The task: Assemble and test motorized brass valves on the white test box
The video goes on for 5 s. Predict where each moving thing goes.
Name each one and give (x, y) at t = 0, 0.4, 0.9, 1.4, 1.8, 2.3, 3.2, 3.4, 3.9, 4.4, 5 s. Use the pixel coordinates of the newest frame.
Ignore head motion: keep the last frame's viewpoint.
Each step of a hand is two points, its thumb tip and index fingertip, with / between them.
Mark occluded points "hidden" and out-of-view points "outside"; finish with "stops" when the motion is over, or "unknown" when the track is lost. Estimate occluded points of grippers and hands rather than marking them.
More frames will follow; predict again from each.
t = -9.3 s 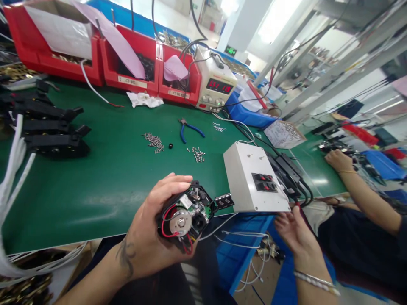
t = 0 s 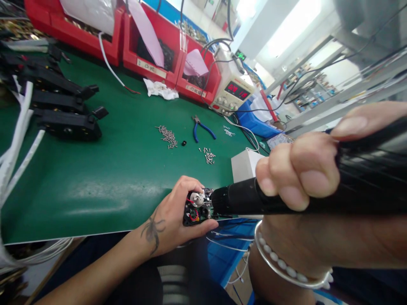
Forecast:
motorized brass valve with black actuator: (198, 208) (193, 211) (192, 211) (197, 213) (200, 212) (204, 212) (208, 211) (206, 211) (207, 209) (207, 209) (204, 212)
black electric screwdriver: hidden (318, 183) (285, 174) (266, 141) (263, 138) (270, 147) (290, 170) (284, 156) (257, 149) (259, 149) (250, 149)
left hand: (213, 220)/(203, 193) (200, 220)/(197, 205) (197, 216)/(192, 207) (206, 216)/(198, 204) (209, 216)/(199, 202) (213, 218)/(203, 205) (210, 217)/(211, 199) (212, 218)/(210, 199) (217, 211)/(209, 198) (215, 213)/(208, 198) (210, 217)/(205, 200)

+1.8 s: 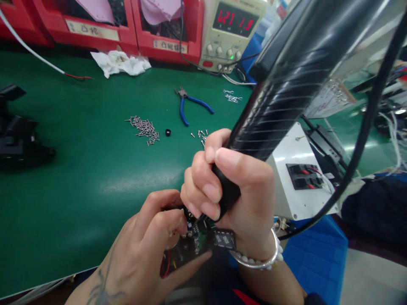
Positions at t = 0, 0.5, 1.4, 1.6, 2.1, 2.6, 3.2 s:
motorized brass valve with black actuator: (189, 237) (195, 235) (203, 228) (201, 229) stops
black electric screwdriver: (283, 97) (303, 115) hidden hidden (265, 132) (273, 128) (251, 133)
left hand: (204, 239)/(186, 223) (210, 240)/(193, 226) (210, 232)/(204, 214) (213, 234)/(203, 213) (215, 230)/(200, 214) (213, 233)/(199, 215) (210, 233)/(197, 214)
right hand: (209, 147)/(223, 168) (237, 146)/(238, 162) unknown

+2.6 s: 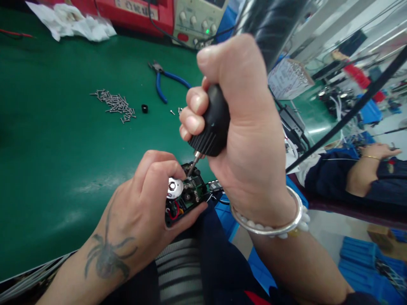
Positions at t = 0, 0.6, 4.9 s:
left hand: (199, 195)/(184, 179) (197, 198)/(183, 181) (195, 195)/(190, 185)
right hand: (185, 48)/(206, 91) (166, 75)/(191, 107) unknown

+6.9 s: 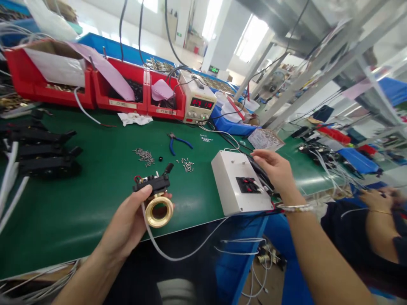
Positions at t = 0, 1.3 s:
motorized brass valve with black actuator: (156, 199) (155, 231)
left hand: (155, 185)/(162, 190) (169, 243)/(155, 202)
right hand: (248, 161)/(249, 156) (222, 153)/(228, 162)

